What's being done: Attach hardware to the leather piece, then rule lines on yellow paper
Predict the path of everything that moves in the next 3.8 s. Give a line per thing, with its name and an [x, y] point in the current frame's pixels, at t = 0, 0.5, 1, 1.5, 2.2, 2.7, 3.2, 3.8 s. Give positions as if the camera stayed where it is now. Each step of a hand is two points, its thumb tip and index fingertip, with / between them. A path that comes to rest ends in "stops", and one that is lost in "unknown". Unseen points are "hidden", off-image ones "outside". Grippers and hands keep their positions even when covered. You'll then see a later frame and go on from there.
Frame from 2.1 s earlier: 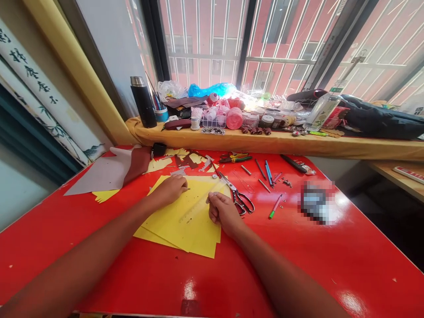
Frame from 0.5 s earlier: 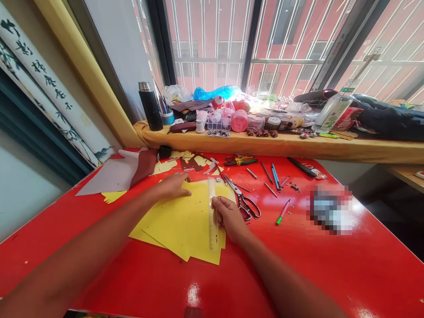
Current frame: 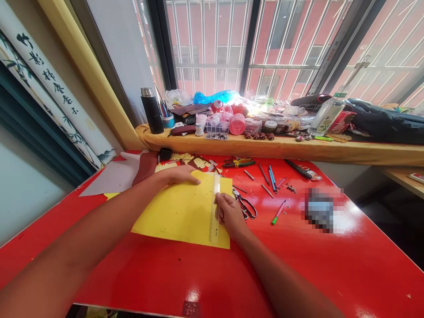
clear plastic ruler: [215, 209] [216, 207] [228, 192] [230, 204] [201, 210] [209, 207] stops
yellow paper sheets: [185, 210] [168, 236] [175, 279] [212, 295] [181, 232] [187, 236] [191, 240] [184, 236]
left hand: [199, 186]/[199, 185] [180, 205]/[182, 202] [194, 215]/[198, 210] [227, 241]/[232, 239] [189, 198]/[194, 184] [189, 223]/[197, 211] [194, 225]/[200, 211] [183, 203]/[182, 199]
right hand: [216, 192]/[216, 204] [216, 192]/[217, 203] [226, 176]/[235, 196] [220, 177]/[237, 199] [199, 192]/[204, 204] [208, 194]/[212, 206] stops

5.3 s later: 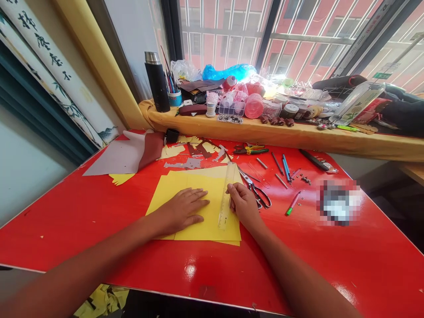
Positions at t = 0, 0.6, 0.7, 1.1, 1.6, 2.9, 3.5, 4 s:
clear plastic ruler: [226, 196] [225, 200] [225, 202] [213, 205] [212, 211] [213, 209] [212, 206] [213, 210]
small black cup: [172, 136] [172, 136] [172, 136] [172, 136] [172, 136] [167, 163] stops
left hand: [203, 219]/[211, 204] [204, 213]/[204, 201] [203, 212]/[203, 203] [162, 123]/[159, 115] [156, 79]/[137, 66] [169, 169]/[174, 153] [156, 103]/[139, 92] [162, 87]/[149, 78]
right hand: [228, 183]/[229, 195] [223, 184]/[226, 197] [221, 183]/[224, 196] [214, 188]/[220, 200] [213, 193]/[218, 205] stops

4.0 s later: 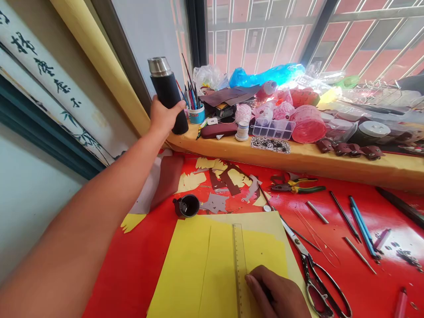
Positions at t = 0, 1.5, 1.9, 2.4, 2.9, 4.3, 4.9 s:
clear plastic ruler: [240, 269] [246, 304] stops
black thermos flask: [169, 95] [136, 223] [144, 237] [144, 259] [143, 263] [112, 186] [171, 97]
small black cup: [187, 207] [184, 205] [187, 226] [195, 248] stops
left hand: [182, 104]/[167, 95] [144, 241]/[136, 220] [142, 250]/[140, 225] [137, 264]/[139, 238] [133, 265]/[138, 241] [143, 191]/[130, 171] [186, 105]/[172, 96]
right hand: [247, 275]/[252, 292] [182, 217]/[185, 194] [186, 241]/[188, 215] [196, 266]/[197, 234] stops

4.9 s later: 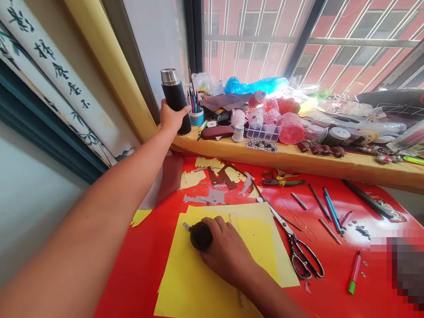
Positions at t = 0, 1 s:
left hand: [188, 109]/[175, 100] [195, 261]/[201, 223]

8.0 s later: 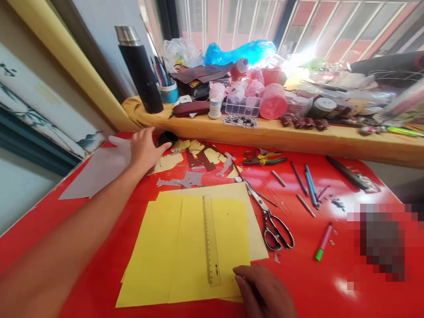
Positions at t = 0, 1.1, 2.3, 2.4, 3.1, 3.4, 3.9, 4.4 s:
clear plastic ruler: [211, 239] [211, 239] [211, 239] [211, 239] [211, 239] [211, 239] [200, 240] [178, 236]
red pencil: [238, 171] [238, 171] [242, 158] [244, 152] [255, 236] [237, 237] [216, 230] [207, 236]
left hand: [172, 145]/[160, 131] [221, 273]/[229, 247] [218, 272]/[227, 250] [218, 272]/[227, 250] [234, 274]/[239, 249] [226, 275]/[235, 248] [206, 277]/[214, 247] [184, 269]/[195, 239]
right hand: [241, 280]/[236, 277] [230, 228]/[226, 223] [242, 164]/[244, 164] [245, 159]/[246, 160] [246, 214]/[242, 208] [232, 221]/[226, 214] [223, 226]/[225, 215] [213, 234]/[217, 225]

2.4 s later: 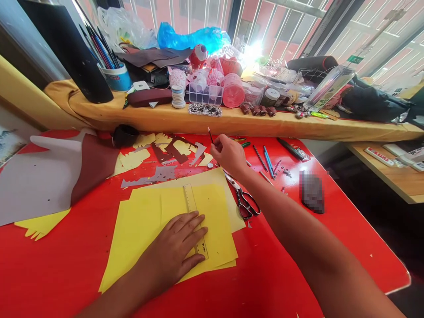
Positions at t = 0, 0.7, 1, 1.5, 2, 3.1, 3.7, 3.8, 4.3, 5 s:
clear plastic ruler: [191, 206] [191, 206] [191, 206] [181, 226] [156, 230] [146, 227] stops
yellow paper sheets: [169, 228] [169, 228] [169, 228] [169, 228] [179, 240] [175, 230] stops
red pencil: [213, 140] [230, 210] [215, 216] [195, 216] [187, 224] [176, 268] [213, 227] [212, 221] [209, 229] [205, 231]
left hand: [202, 252]/[208, 231] [217, 249]/[218, 227] [210, 252]/[215, 227] [191, 261]/[195, 233] [168, 262]/[176, 232] [164, 294]/[180, 291] [181, 266]/[189, 236] [181, 264]/[188, 234] [181, 261]/[186, 228] [164, 247]/[167, 224]
right hand: [214, 146]/[215, 147] [220, 193]/[216, 190] [209, 203]/[203, 199] [201, 210]/[202, 200] [192, 220]/[196, 211] [176, 256]/[168, 250] [192, 218]/[191, 213] [191, 215]/[190, 210] [189, 223]/[186, 215] [188, 227]/[183, 217]

